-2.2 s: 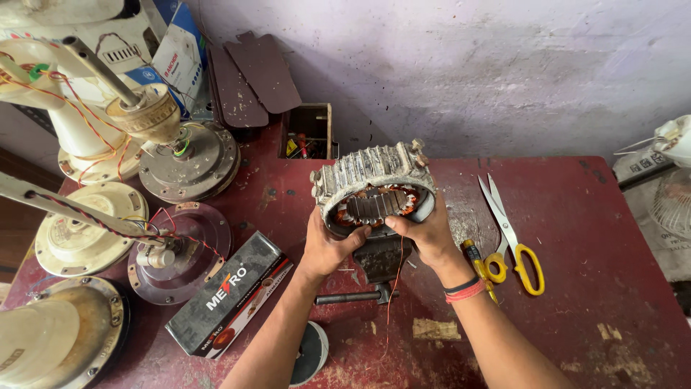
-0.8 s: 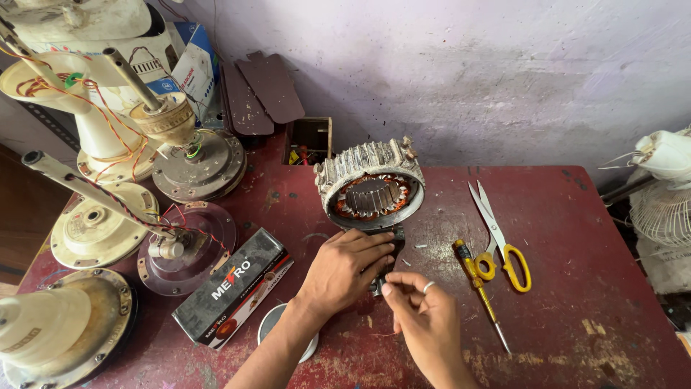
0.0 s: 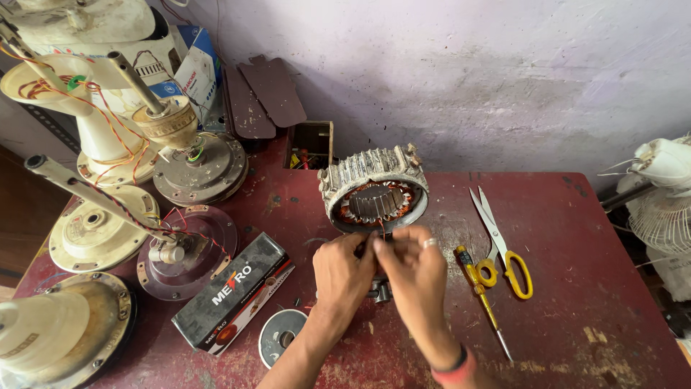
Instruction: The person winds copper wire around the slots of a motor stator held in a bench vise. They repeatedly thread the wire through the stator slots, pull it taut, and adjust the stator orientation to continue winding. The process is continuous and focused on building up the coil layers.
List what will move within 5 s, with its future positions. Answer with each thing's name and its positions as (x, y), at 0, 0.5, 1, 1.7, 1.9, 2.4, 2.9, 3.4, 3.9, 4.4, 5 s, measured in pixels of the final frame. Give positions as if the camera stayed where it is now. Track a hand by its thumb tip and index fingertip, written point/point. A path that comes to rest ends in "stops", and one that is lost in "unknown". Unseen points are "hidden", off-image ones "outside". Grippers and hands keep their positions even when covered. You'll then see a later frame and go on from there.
thin copper wire: (382, 229) (393, 252) (396, 229) (402, 232) (397, 232) (389, 235) (390, 239) (389, 230) (373, 225) (380, 226) (374, 226)
left hand: (374, 236)/(370, 239) (381, 237)/(371, 245) (383, 242)/(370, 242) (381, 240)/(371, 236) (379, 239)/(373, 232) (380, 241)/(374, 232) (330, 233)/(336, 237) (321, 166)/(333, 171) (361, 174)/(370, 178) (346, 242)/(328, 181) (367, 222)/(343, 189)
right hand: (380, 249)/(390, 236) (390, 278)/(391, 274) (391, 240)/(396, 238) (396, 252)/(404, 247) (391, 249)/(398, 240) (388, 253)/(393, 241) (385, 256)/(392, 237) (385, 252)/(396, 232) (374, 240)/(376, 224) (368, 242)/(373, 226) (376, 249)/(377, 227)

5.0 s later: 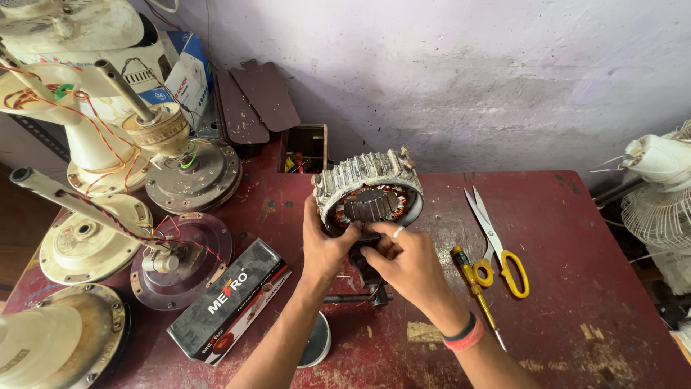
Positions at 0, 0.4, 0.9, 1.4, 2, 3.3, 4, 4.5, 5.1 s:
thin copper wire: (365, 228) (381, 227) (374, 210) (372, 202) (374, 250) (392, 243) (393, 237) (386, 241) (379, 239)
left hand: (358, 224)/(333, 192) (360, 228)/(340, 196) (333, 234)/(344, 194) (335, 148)/(372, 178) (329, 156)/(370, 185) (353, 181)/(370, 185) (355, 245)/(327, 178) (379, 232)/(362, 199) (379, 233)/(366, 198)
right hand: (367, 251)/(368, 229) (383, 240)/(380, 243) (374, 219)/(376, 247) (373, 208)/(375, 203) (371, 262)/(381, 254) (394, 262)/(397, 251) (396, 255)/(395, 238) (389, 259)/(388, 244) (379, 255)/(381, 242)

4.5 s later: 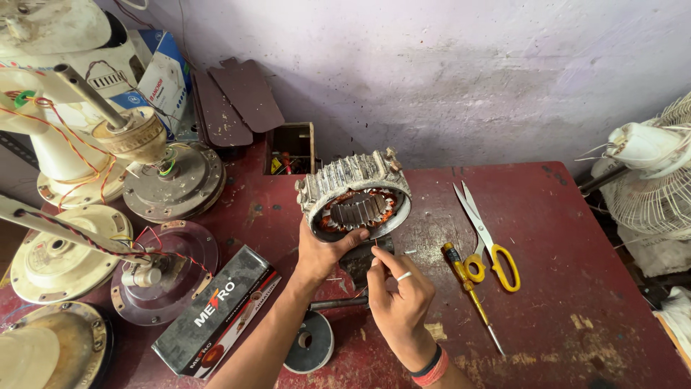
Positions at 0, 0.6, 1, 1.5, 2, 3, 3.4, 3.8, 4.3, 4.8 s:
thin copper wire: (376, 243) (368, 241) (370, 235) (379, 240) (380, 242) (380, 242) (379, 242) (382, 245) (384, 254) (381, 267)
right hand: (379, 261)/(377, 247) (368, 257)/(370, 244) (370, 246)/(375, 231) (372, 264)/(376, 252) (411, 166)/(411, 176) (379, 167)/(377, 170) (376, 268)/(376, 251) (378, 261)/(382, 255) (383, 278)/(386, 272) (387, 314)/(386, 308)

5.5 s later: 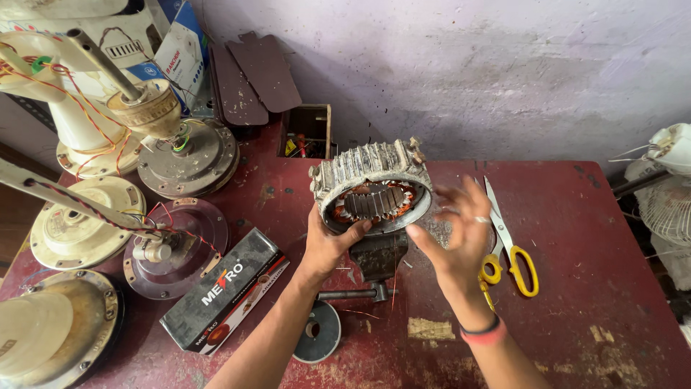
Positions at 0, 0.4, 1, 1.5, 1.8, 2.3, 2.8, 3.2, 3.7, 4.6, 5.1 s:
thin copper wire: (395, 270) (395, 270) (395, 270) (395, 270) (398, 252) (404, 252) (408, 269) (396, 248) (392, 223) (389, 238) (388, 231)
left hand: (371, 224)/(358, 193) (365, 225)/(356, 198) (372, 227)/(367, 201) (372, 226)/(366, 196) (384, 235)/(372, 196) (379, 231)/(370, 197) (382, 231)/(370, 195) (379, 230)/(368, 193) (347, 239)/(354, 189) (373, 234)/(367, 191) (373, 223)/(366, 192)
right hand: (413, 232)/(464, 181) (376, 219)/(411, 158) (389, 224)/(387, 194) (411, 232)/(426, 221) (397, 263)/(401, 259) (407, 269)/(408, 266) (407, 277)/(409, 275) (395, 266)/(399, 258) (392, 230)/(397, 223) (391, 240)/(398, 232) (396, 238)/(393, 230)

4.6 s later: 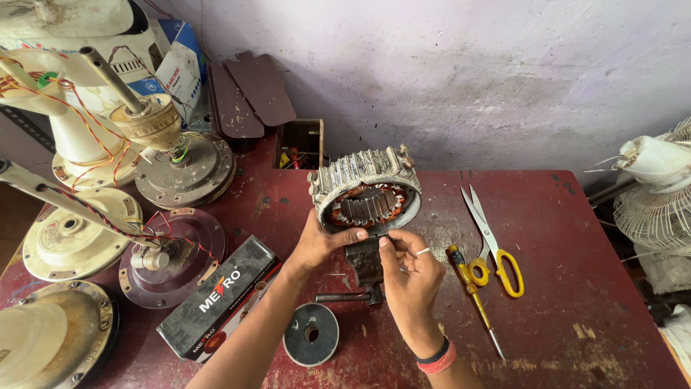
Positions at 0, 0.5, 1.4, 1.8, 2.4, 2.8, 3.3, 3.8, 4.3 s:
thin copper wire: (383, 234) (383, 229) (375, 223) (379, 221) (383, 225) (385, 227) (388, 236) (389, 252) (386, 272)
left hand: (367, 235)/(360, 195) (367, 226)/(360, 196) (365, 229)/(359, 196) (366, 229)/(362, 212) (370, 227)/(361, 198) (373, 227)/(364, 199) (377, 231)/(364, 200) (378, 231)/(362, 202) (370, 231)/(352, 196)
right hand: (383, 241)/(390, 233) (388, 239)/(385, 232) (374, 228)/(372, 234) (380, 228)/(374, 237) (383, 232)/(381, 251) (384, 230)/(385, 249) (386, 242)/(388, 261) (387, 259)/(386, 274) (382, 284)/(389, 294)

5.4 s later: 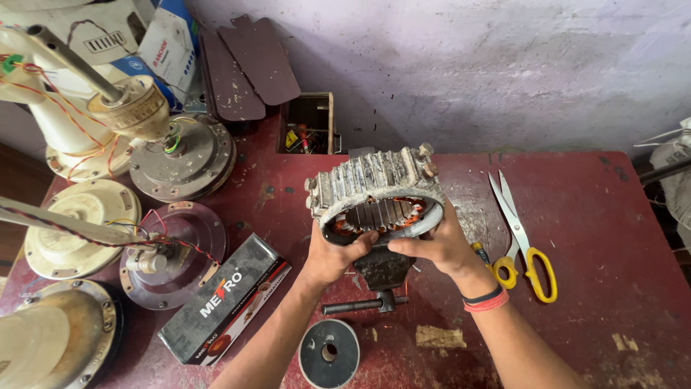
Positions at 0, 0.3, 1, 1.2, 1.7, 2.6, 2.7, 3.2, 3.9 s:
right hand: (394, 244)/(395, 196) (394, 228)/(397, 192) (390, 223)/(418, 154) (399, 225)/(408, 162) (411, 227)/(411, 168) (416, 221)/(414, 185) (415, 222)/(414, 186) (404, 221)/(410, 197) (417, 222)/(414, 188)

